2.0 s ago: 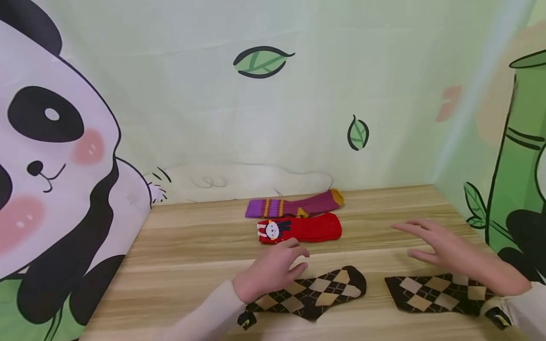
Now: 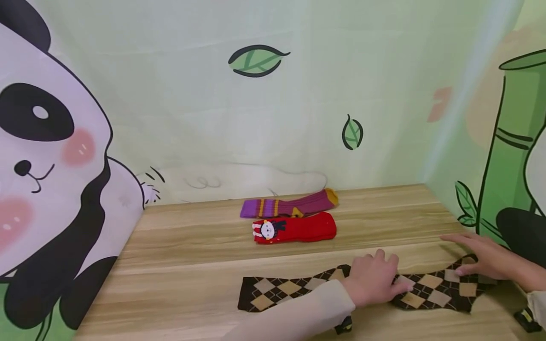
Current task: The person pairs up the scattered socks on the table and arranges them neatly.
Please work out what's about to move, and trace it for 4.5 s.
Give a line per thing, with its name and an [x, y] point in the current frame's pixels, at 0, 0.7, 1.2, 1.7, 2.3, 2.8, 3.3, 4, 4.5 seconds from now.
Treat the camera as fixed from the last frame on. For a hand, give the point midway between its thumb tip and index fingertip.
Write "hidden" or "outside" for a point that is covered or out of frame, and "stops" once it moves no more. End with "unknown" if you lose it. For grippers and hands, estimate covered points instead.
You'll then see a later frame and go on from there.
brown argyle sock: [440, 290] [440, 290] [440, 290] [440, 290] [440, 290] [440, 290] [440, 289] [438, 282] [432, 273]
left hand: [388, 271] [392, 277] [392, 281] [392, 282] [393, 282] [395, 279] [392, 282] [382, 276] [380, 275]
right hand: [431, 249] [434, 254] [436, 256] [438, 258] [438, 256] [445, 264] [451, 262] [460, 251] [458, 246]

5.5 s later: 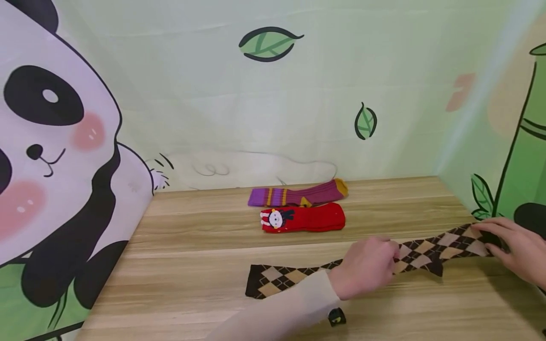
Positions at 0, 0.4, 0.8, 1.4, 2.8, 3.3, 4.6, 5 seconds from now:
brown argyle sock: [429, 253] [422, 249] [415, 246] [403, 237] [366, 231] [351, 232] [321, 261] [317, 270]
left hand: [380, 253] [372, 248] [366, 246] [355, 233] [311, 228] [298, 227] [267, 246] [262, 254]
right hand: [462, 232] [455, 228] [450, 227] [439, 220] [404, 219] [392, 219] [356, 241] [348, 248]

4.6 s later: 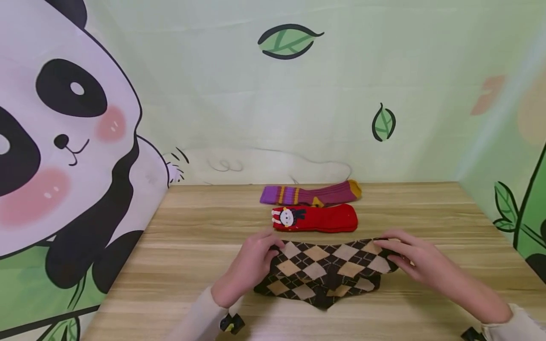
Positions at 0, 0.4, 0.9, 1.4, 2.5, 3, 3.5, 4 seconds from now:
brown argyle sock: [331, 262] [326, 271] [322, 280] [322, 283] stops
left hand: [278, 244] [272, 251] [270, 259] [270, 261] [272, 261] [272, 261] [275, 262] [284, 264]
right hand: [369, 244] [360, 251] [358, 259] [357, 262] [353, 263] [354, 263] [353, 264] [343, 268]

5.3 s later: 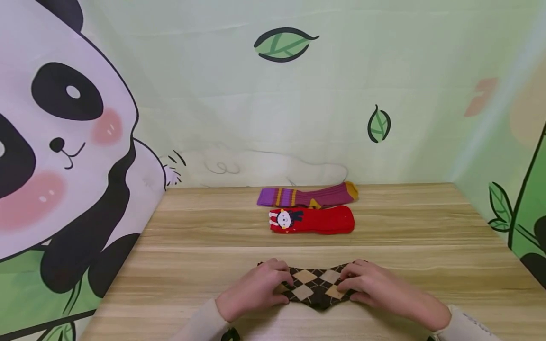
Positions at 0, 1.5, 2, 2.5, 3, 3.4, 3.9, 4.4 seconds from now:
brown argyle sock: [318, 287] [318, 266] [315, 254] [314, 247] [315, 247] [314, 247] [314, 248] hidden
right hand: [335, 285] [334, 264] [332, 252] [330, 247] stops

